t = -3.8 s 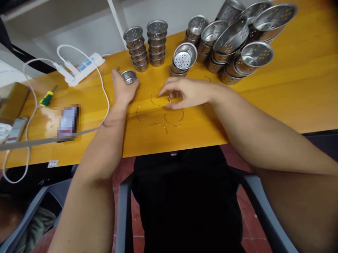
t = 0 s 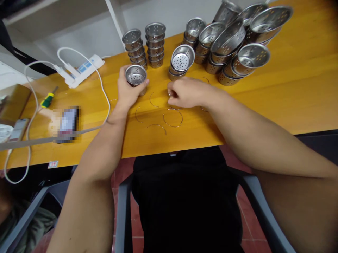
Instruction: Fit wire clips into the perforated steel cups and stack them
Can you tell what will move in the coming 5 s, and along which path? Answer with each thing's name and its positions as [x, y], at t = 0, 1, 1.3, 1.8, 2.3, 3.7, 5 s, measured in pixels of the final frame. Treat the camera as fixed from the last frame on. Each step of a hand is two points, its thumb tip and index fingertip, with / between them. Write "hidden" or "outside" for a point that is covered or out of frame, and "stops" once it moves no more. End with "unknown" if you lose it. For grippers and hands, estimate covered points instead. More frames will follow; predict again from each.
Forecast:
perforated steel cup: [136, 76] [141, 74] [141, 75] [154, 81] [160, 86] [156, 86] [150, 80]
curved wire clip: [171, 96] [167, 86] [167, 79] [165, 75] [165, 80] [160, 84] hidden
left hand: [150, 79]/[134, 70] [154, 84]/[137, 59] [157, 87]/[140, 64] [167, 94]/[156, 70] [171, 105]/[161, 77] [167, 102]/[162, 80] [161, 90]/[149, 70]
right hand: [171, 101]/[170, 99] [165, 96]/[169, 90] [159, 88]/[168, 82] [153, 80]/[162, 78] [154, 82]/[161, 80] [151, 90]/[165, 85] [166, 67]/[158, 73]

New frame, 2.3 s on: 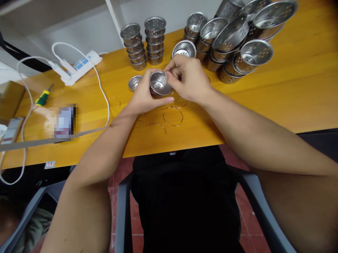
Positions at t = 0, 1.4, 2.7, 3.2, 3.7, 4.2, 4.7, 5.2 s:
perforated steel cup: [160, 84] [151, 87] [143, 79] [145, 80] [147, 82] [154, 84] [157, 84] [157, 84]
leaning stack of steel cups: [184, 50] [184, 50] [184, 55] [194, 46] [201, 43] stops
left hand: [171, 104]/[161, 74] [168, 100]/[162, 78] [161, 87]/[148, 67] [162, 87]/[151, 70] [164, 89]/[153, 73] [162, 95]/[154, 74] [161, 90]/[152, 73] [143, 82]/[125, 69]
right hand: [154, 80]/[161, 77] [152, 88]/[165, 83] [166, 64]/[157, 70] [172, 60]/[166, 65] [178, 54]/[172, 65] [171, 60]/[171, 77] [191, 33]/[170, 67] [167, 60]/[166, 77]

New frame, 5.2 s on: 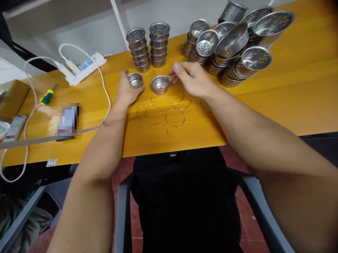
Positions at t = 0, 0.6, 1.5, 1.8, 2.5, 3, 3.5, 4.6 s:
perforated steel cup: [135, 81] [141, 77] [146, 78] [145, 78] [144, 71] [147, 72] hidden [164, 83]
curved wire clip: [180, 111] [180, 111] hidden hidden [169, 89] [172, 68] [167, 71] [168, 77]
left hand: [146, 84]/[129, 71] [153, 87]/[140, 68] [156, 86]/[142, 70] [155, 85]/[142, 69] [158, 77]/[141, 58] [161, 79]/[145, 59] unknown
right hand: [172, 63]/[169, 79] [176, 115]/[171, 102] [175, 113]/[174, 110] [174, 112]/[173, 110] [162, 92]/[161, 93] [166, 72]/[168, 72] [160, 73]/[162, 73] [157, 81]/[168, 78]

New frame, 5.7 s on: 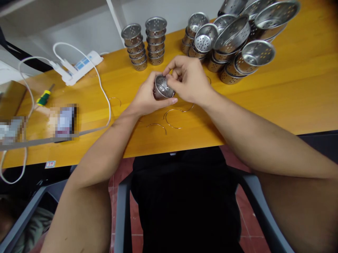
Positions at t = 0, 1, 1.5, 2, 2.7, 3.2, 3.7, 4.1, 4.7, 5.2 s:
perforated steel cup: hidden hidden hidden hidden hidden hidden hidden [166, 85] [183, 68] [186, 65]
perforated steel cup: [164, 87] [156, 85] [153, 81] [152, 76] [159, 76] [165, 78] [165, 79] [166, 78] [183, 57] [188, 55]
left hand: [174, 105]/[165, 78] [168, 101]/[161, 81] [165, 96]/[157, 73] [165, 92]/[153, 63] [161, 92]/[152, 70] [161, 90]/[156, 75] [163, 91]/[158, 76] [161, 92]/[157, 75] [161, 93]/[159, 79] [160, 95]/[159, 80]
right hand: [152, 81]/[164, 79] [154, 86]/[167, 83] [154, 86]/[160, 75] [150, 98]/[150, 87] [155, 90]/[160, 79] [157, 95]/[159, 79] [157, 94]/[163, 86] [163, 95]/[162, 85] [170, 73]/[179, 65] [181, 72]/[185, 62]

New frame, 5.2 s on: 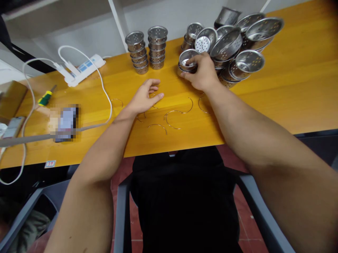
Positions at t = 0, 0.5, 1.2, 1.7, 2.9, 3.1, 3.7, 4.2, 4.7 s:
short stack of steel cups: [136, 46] [136, 46] [136, 46] hidden [171, 71] [172, 72] [179, 63] [174, 75] [172, 77]
perforated steel cup: [140, 63] [140, 63] [140, 63] hidden [160, 80] [159, 84] [153, 84] [139, 79] [140, 81]
perforated steel cup: [142, 70] [142, 70] [142, 70] hidden [156, 88] [155, 90] [149, 90] hidden hidden
right hand: [181, 76]/[184, 67] [175, 78]/[180, 65] [163, 77]/[163, 66] [164, 75]/[168, 69] [157, 91]/[161, 60] [156, 89]/[164, 61] [160, 81]/[173, 54] [160, 93]/[166, 66] [163, 94]/[167, 67]

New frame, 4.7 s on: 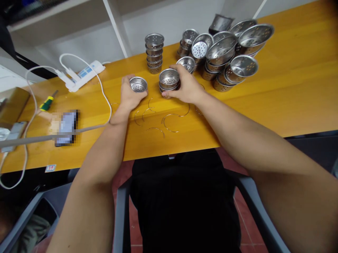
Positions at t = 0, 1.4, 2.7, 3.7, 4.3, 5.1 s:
short stack of steel cups: [169, 82] [168, 83] [161, 83] stops
perforated steel cup: [138, 86] [137, 83] [132, 82] [129, 80] [139, 79] [145, 81]
curved wire clip: [167, 128] [167, 128] [167, 128] [164, 110] [160, 93] [161, 86]
left hand: [146, 93]/[134, 79] [148, 87]/[136, 78] [150, 81]/[136, 77] [148, 78]/[135, 75] [159, 83]/[139, 67] [150, 97]/[144, 71]
right hand: [161, 98]/[165, 72] [160, 95]/[161, 67] [166, 124]/[160, 121] [170, 112]/[171, 110] [157, 100]/[164, 95] [155, 91]/[164, 87]

